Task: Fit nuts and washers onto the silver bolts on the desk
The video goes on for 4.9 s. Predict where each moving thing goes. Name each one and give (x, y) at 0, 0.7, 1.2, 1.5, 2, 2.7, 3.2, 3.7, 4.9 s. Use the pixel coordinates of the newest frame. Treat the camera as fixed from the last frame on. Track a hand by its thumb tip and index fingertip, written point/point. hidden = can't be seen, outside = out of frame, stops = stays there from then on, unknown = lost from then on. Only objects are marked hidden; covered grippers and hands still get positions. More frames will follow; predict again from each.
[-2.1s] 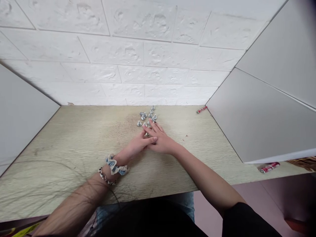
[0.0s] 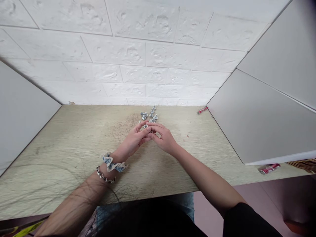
silver bolt with washer: (147, 127) (149, 132) (157, 139) (161, 143) stops
left hand: (151, 128)/(150, 122) (159, 136)/(158, 127) (139, 120)/(139, 118) (148, 124)/(146, 122) (160, 136)/(156, 131) (157, 132)/(161, 130) (156, 131)/(157, 130) (150, 126)/(150, 124) (153, 130)/(153, 131)
right hand: (148, 134)/(145, 131) (143, 148)/(144, 121) (154, 133)/(154, 143) (160, 126)/(156, 132) (161, 128)/(153, 121) (144, 142)/(142, 126) (147, 136)/(149, 118) (148, 137)/(143, 127) (150, 134)/(150, 138)

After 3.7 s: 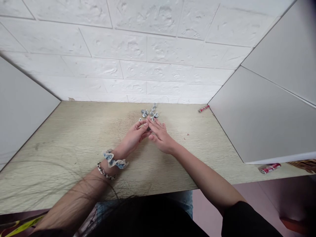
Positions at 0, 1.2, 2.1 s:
left hand: (150, 124)/(150, 122) (153, 128)/(153, 129) (147, 124)/(148, 127)
right hand: (148, 135)/(144, 124) (150, 132)/(150, 136) (160, 125)/(159, 126)

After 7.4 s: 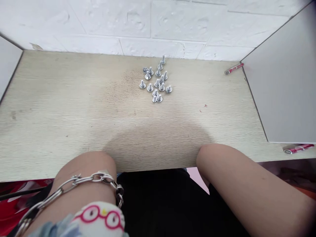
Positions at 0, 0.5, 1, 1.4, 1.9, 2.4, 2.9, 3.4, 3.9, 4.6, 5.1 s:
bunch of silver bolts: (155, 82) (155, 82) (155, 82) (147, 73) (133, 70) (138, 73) (138, 72) (137, 74) (135, 76) stops

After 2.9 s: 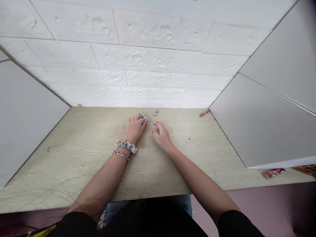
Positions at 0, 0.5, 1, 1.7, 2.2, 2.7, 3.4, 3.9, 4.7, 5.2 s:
left hand: (147, 122)/(147, 121) (150, 119)/(150, 118) (158, 124)/(160, 125) (158, 130)/(162, 125) (159, 131)/(157, 122) (160, 129)/(158, 122) (157, 122)/(156, 132) stops
right hand: (154, 130)/(152, 124) (156, 127)/(154, 122) (163, 122)/(158, 124) (161, 123)/(156, 124) (160, 121)/(160, 129) (160, 121)/(162, 130) (157, 124)/(159, 131) (157, 127)/(157, 126) (158, 125)/(160, 124) (157, 126)/(159, 129)

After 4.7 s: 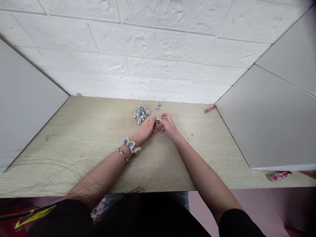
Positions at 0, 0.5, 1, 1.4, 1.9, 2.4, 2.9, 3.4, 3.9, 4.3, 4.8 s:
right hand: (158, 119)/(161, 118) (157, 120)/(159, 124) (159, 119)/(159, 121) (159, 118)/(158, 121) (159, 114)/(159, 127) (159, 116)/(158, 127) (160, 118)/(158, 125) (159, 118)/(158, 125) (160, 116)/(159, 125) (160, 116)/(159, 127) (160, 118)/(160, 120)

